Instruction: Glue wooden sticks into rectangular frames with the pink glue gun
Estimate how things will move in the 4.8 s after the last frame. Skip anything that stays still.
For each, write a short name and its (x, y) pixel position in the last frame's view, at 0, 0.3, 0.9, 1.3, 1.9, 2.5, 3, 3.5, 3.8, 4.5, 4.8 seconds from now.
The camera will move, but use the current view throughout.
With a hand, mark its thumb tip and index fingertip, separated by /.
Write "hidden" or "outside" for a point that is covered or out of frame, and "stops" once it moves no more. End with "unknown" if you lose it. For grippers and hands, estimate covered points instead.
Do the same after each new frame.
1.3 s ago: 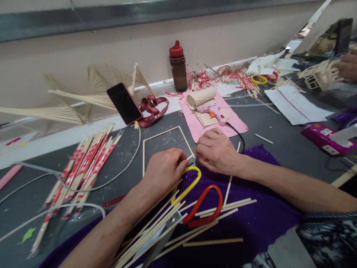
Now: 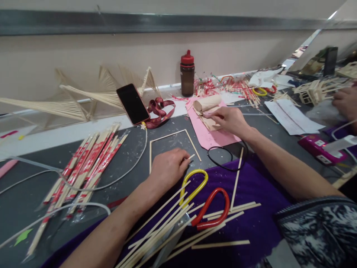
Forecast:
pink glue gun: (211, 112) (218, 114) (220, 109) (212, 112) (205, 126) (203, 130) (203, 131) (203, 131) (206, 123) (211, 116) (214, 119)
thin wooden stick: (191, 157) (191, 155) (191, 157) (187, 152) (178, 147) (178, 148) (178, 149) (178, 148) (177, 146) (189, 157) (193, 162)
left hand: (188, 160)/(188, 161) (190, 158)/(188, 160) (189, 159)/(187, 161) (185, 155)/(184, 156) (176, 149)/(176, 150) (176, 151)/(176, 151) (176, 151)/(176, 152) (175, 150)/(175, 151) (174, 149)/(173, 150) (188, 159)/(187, 160) (193, 164)/(192, 164)
right hand: (214, 116)/(209, 116) (224, 119)/(224, 119) (224, 116)/(226, 113) (215, 120)/(214, 119) (212, 138)/(212, 131) (208, 139)/(211, 136) (208, 140)/(212, 137) (208, 139)/(214, 136) (211, 129)/(218, 129) (214, 126)/(215, 121) (203, 153)/(203, 153)

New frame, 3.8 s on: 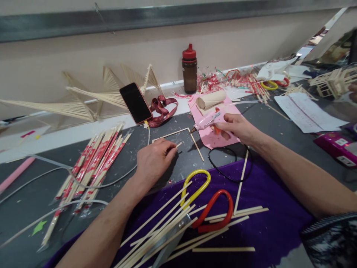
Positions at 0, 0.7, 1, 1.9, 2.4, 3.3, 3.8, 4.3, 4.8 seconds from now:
pink glue gun: (209, 121) (215, 113) (218, 116) stops
thin wooden stick: (178, 145) (192, 156) (196, 161) stops
left hand: (176, 148)/(175, 149) (190, 159)/(189, 159) (195, 163)/(195, 163) (195, 163)/(192, 165) stops
right hand: (214, 127)/(222, 127) (217, 123)/(219, 119) (205, 152)/(206, 152) (203, 154)/(200, 153) (202, 154)/(200, 153) (203, 154)/(202, 154) (203, 155)/(200, 153) stops

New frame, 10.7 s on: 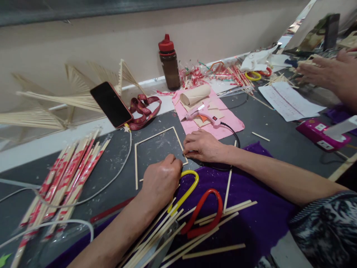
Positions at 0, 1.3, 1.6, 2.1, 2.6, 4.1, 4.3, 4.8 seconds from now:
thin wooden stick: (184, 164) (183, 164) (143, 183) stops
right hand: (186, 156)/(185, 155) (185, 156)/(186, 156) (188, 157)/(187, 159) (187, 156)/(185, 155) (187, 163)/(186, 158) (193, 134)/(199, 144) (188, 155)/(192, 156) (192, 161)/(188, 164)

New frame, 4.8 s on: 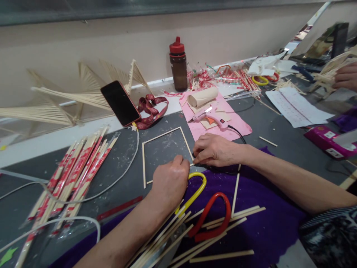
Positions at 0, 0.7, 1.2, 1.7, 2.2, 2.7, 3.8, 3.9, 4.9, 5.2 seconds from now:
thin wooden stick: (150, 182) (150, 182) (149, 181) (171, 174) (168, 178) (158, 181) stops
left hand: (186, 168)/(184, 171) (187, 168)/(184, 171) (185, 167)/(184, 171) (157, 153)/(159, 152) (137, 189)/(148, 179) (145, 191)/(150, 185) (145, 185)/(150, 179) (146, 185)/(151, 180) (147, 185)/(151, 184) (147, 186)/(151, 185)
right hand: (200, 163)/(196, 165) (200, 164)/(198, 166) (199, 156)/(195, 158) (197, 155)/(197, 156) (186, 166)/(187, 167) (168, 178)/(168, 176) (168, 177)/(172, 177) stops

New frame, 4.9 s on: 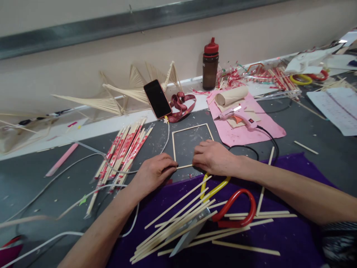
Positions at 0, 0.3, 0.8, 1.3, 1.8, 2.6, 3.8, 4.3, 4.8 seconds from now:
pink glue gun: (238, 115) (238, 115) (238, 115) (238, 115) (238, 115) (238, 115) (239, 101) (235, 86) (200, 141)
thin wooden stick: (187, 166) (187, 166) (193, 164) (198, 162) stops
right hand: (195, 164)/(197, 165) (194, 165)/(197, 165) (200, 154)/(196, 151) (227, 149)/(223, 152) (224, 155)/(220, 159) (221, 155)/(218, 160) (247, 111)/(249, 108) (236, 106)/(238, 105) (208, 156)/(210, 150)

